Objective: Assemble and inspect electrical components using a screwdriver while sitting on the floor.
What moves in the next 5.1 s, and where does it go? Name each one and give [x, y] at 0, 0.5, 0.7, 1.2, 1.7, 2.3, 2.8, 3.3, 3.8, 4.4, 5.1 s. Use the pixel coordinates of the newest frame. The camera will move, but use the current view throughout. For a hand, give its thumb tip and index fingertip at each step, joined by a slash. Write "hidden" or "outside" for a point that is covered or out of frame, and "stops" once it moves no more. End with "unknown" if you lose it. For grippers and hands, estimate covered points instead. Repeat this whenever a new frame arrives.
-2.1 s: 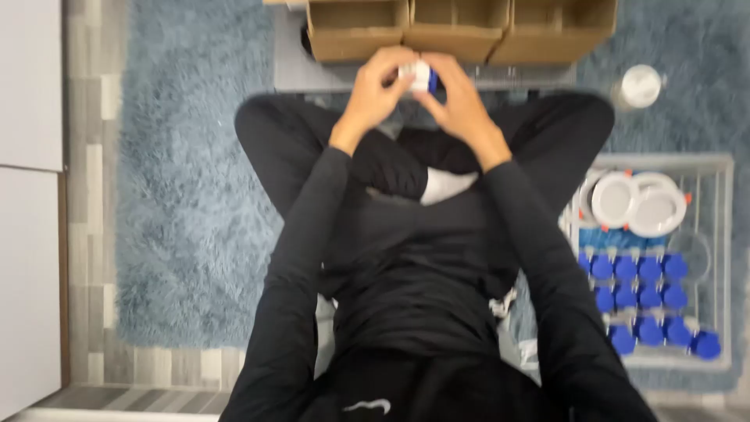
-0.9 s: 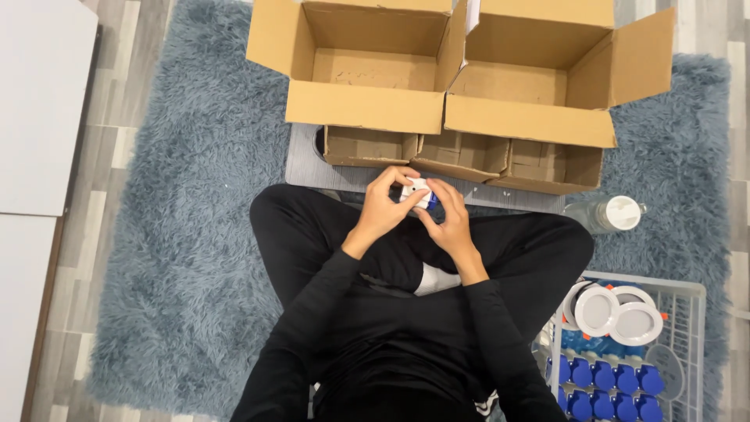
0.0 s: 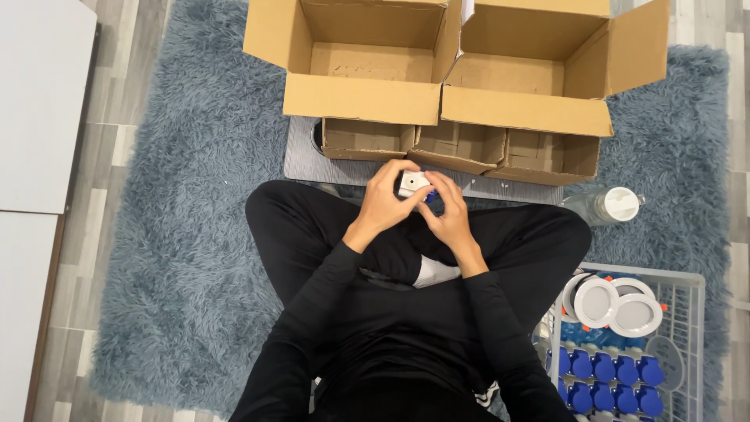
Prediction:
orange-handled screwdriver: hidden hidden hidden hidden hidden hidden [426, 226] [475, 240] [491, 220] stops
left hand: [429, 187]/[416, 171] [423, 185]/[412, 177] [435, 176]/[433, 165] [432, 249]/[431, 251] [422, 206]/[414, 201] [432, 194]/[421, 188] [410, 229]/[408, 228] [416, 209]/[422, 199] [430, 194]/[431, 173] [428, 197]/[431, 173] [424, 199]/[428, 177]
right hand: [415, 201]/[426, 174] [414, 200]/[427, 173] [416, 200]/[429, 178] [412, 200]/[427, 170] [435, 215]/[465, 185] [461, 240]/[473, 223] [470, 242]/[478, 225] [513, 251]/[509, 241] [529, 231]/[527, 226] [527, 224]/[518, 225] [525, 218]/[519, 217]

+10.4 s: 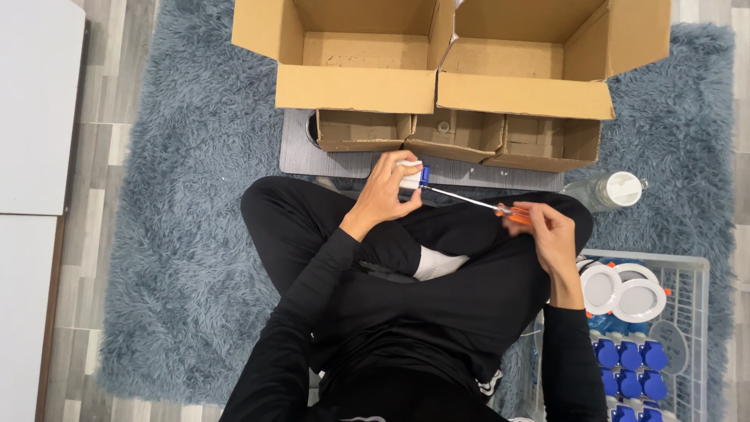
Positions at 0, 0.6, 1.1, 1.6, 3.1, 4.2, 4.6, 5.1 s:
orange-handled screwdriver: [490, 206] [488, 206] [489, 206] [490, 207] [522, 258] [445, 257] [445, 270] [417, 331]
grey low lap table: [438, 166] [438, 166] [438, 166] [438, 166] [438, 166] [442, 169] [430, 162] [424, 227]
left hand: [420, 190]/[421, 167] [420, 188]/[421, 166] [420, 189]/[421, 167] [421, 187]/[420, 163] [399, 190]/[391, 185] [414, 179]/[391, 169] [416, 179]/[409, 162] [411, 246]/[409, 220]
right hand: [532, 204]/[516, 201] [535, 205]/[519, 203] [527, 207]/[518, 203] [519, 219]/[523, 212] [542, 288]/[543, 271] [473, 272]/[468, 257] [474, 289]/[470, 275] [450, 340]/[443, 328]

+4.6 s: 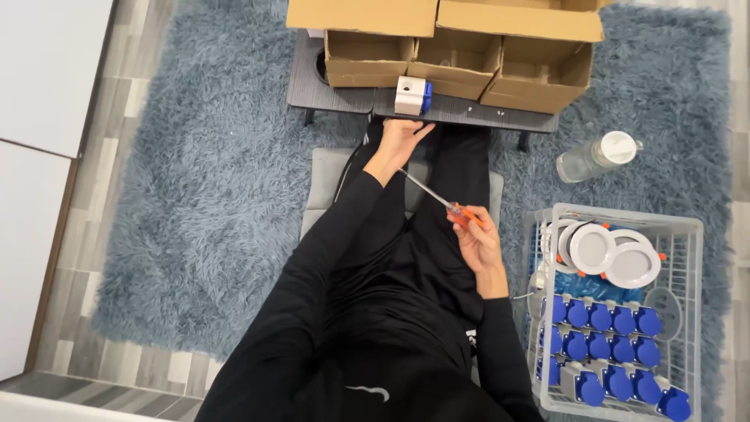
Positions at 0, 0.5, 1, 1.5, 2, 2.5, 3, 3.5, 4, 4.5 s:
white and blue electrical socket: [412, 96] [412, 96] [412, 96] [397, 196] [395, 207] stops
orange-handled screwdriver: [444, 203] [413, 255] [417, 271] [480, 235] [470, 242] [463, 241] stops
grey low lap table: [436, 108] [427, 165] [415, 207] stops
left hand: [421, 126]/[415, 110] [413, 187]/[412, 164] [391, 256]/[397, 234] [391, 214]/[394, 192] [373, 223]/[380, 220] [401, 236]/[400, 211] [399, 223]/[399, 210] stops
right hand: [471, 221]/[468, 208] [446, 264]/[439, 253] [455, 270]/[447, 259] [521, 254]/[519, 249] [504, 253]/[502, 249] [502, 253]/[499, 243] [502, 250]/[499, 240] [499, 246]/[490, 242] [486, 256]/[485, 238] [485, 257]/[489, 247]

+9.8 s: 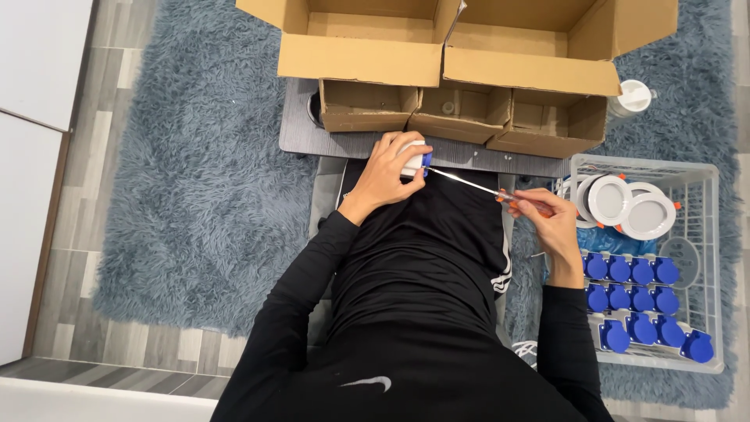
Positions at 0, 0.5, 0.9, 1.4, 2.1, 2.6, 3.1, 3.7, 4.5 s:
orange-handled screwdriver: [492, 192] [494, 188] [496, 188] [496, 188] [503, 186] [503, 182] [499, 174] [501, 180] [496, 183]
left hand: [422, 172]/[429, 151] [422, 172]/[429, 150] [423, 171]/[429, 151] [424, 170]/[429, 150] [427, 161]/[433, 157] [391, 123]/[389, 124] [425, 170]/[427, 137] [426, 172]/[429, 151] [427, 164]/[428, 154]
right hand: [516, 203]/[516, 192] [517, 200]/[528, 182] [527, 194]/[530, 185] [527, 194]/[524, 187] [530, 198]/[532, 190] [534, 197]/[535, 187] [543, 190]/[538, 178] [545, 190]/[538, 181] [538, 189]/[532, 181]

